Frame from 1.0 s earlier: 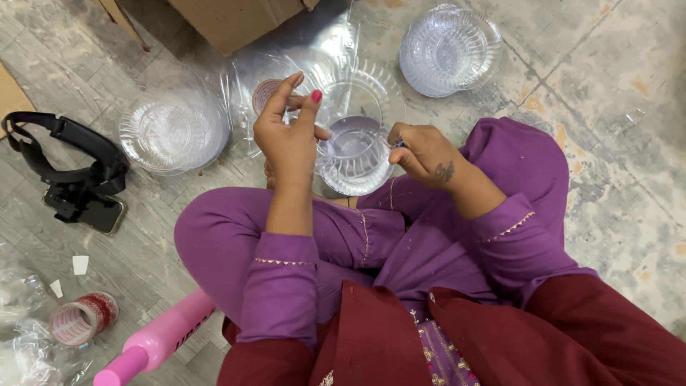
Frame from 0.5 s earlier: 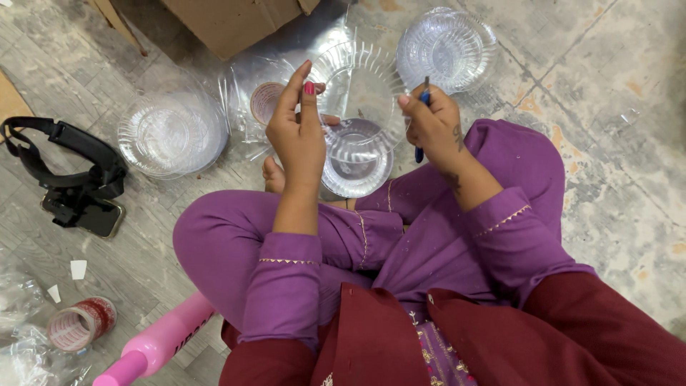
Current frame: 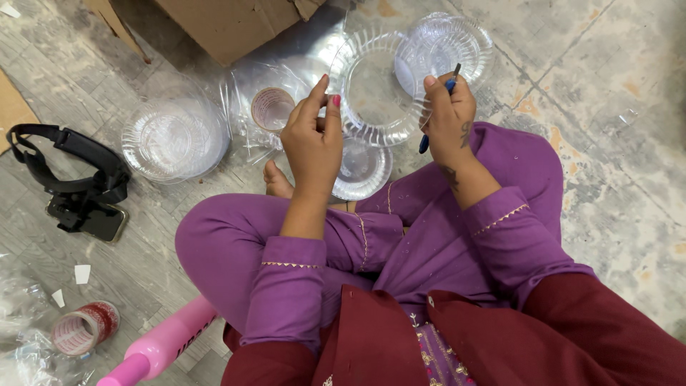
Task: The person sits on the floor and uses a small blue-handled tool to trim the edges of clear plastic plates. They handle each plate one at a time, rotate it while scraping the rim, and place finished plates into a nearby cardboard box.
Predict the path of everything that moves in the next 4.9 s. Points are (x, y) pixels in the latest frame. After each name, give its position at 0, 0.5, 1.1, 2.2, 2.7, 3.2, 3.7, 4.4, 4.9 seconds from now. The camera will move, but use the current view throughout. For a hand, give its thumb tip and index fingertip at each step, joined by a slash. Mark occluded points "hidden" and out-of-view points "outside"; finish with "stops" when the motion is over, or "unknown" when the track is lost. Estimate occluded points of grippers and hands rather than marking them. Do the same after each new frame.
blue-handled knife: (441, 105) (441, 113) (407, 140) (478, 138) (470, 125) (437, 118) (431, 138) (417, 156) (417, 154)
clear plastic plate: (381, 87) (444, 59) (471, 66) stops
clear plastic plate: (356, 162) (356, 162) (353, 173) (443, 109) (418, 103) (384, 128) (371, 180) (360, 172) (359, 165)
left hand: (337, 100)/(328, 78) (334, 146)/(319, 140) (321, 125)/(323, 125) (392, 118)/(378, 85) (375, 122)/(368, 104) (344, 96)/(341, 93) (367, 136)/(364, 117) (350, 130)/(344, 115) (346, 123)/(340, 110)
right hand: (432, 80)/(435, 93) (469, 64)/(452, 77) (372, 120)/(382, 108) (479, 110)/(486, 91) (465, 96)/(470, 80) (445, 92)/(430, 87) (427, 158)/(422, 148) (409, 198)/(419, 165) (409, 185)/(420, 161)

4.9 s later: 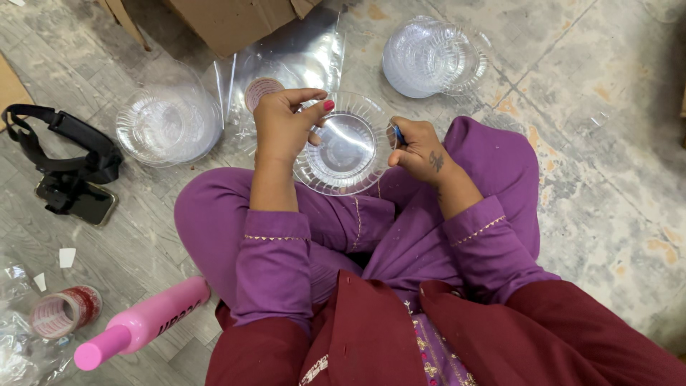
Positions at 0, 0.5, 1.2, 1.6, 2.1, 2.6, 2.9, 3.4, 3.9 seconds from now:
blue-handled knife: (397, 135) (398, 133) (398, 124) (418, 117) (425, 103) (425, 104) (431, 109) (420, 113) (356, 125)
clear plastic plate: (342, 145) (347, 136) (349, 108) (368, 86) (374, 68) (378, 66) (408, 56) (422, 59) (422, 59)
left hand: (330, 104)/(325, 93) (325, 100)/(319, 90) (314, 86)/(307, 79) (325, 79)/(327, 66) (330, 85)/(325, 72) (333, 87)/(332, 77) (345, 101)/(326, 94) (305, 116)/(309, 116) (306, 122)/(305, 117)
right hand: (388, 162)/(401, 145) (385, 142)/(401, 139) (379, 139)/(400, 128) (404, 93)/(403, 97) (411, 80)/(411, 87) (413, 82)/(412, 90) (430, 75)/(430, 84) (414, 80)/(413, 83) (348, 141)/(358, 132)

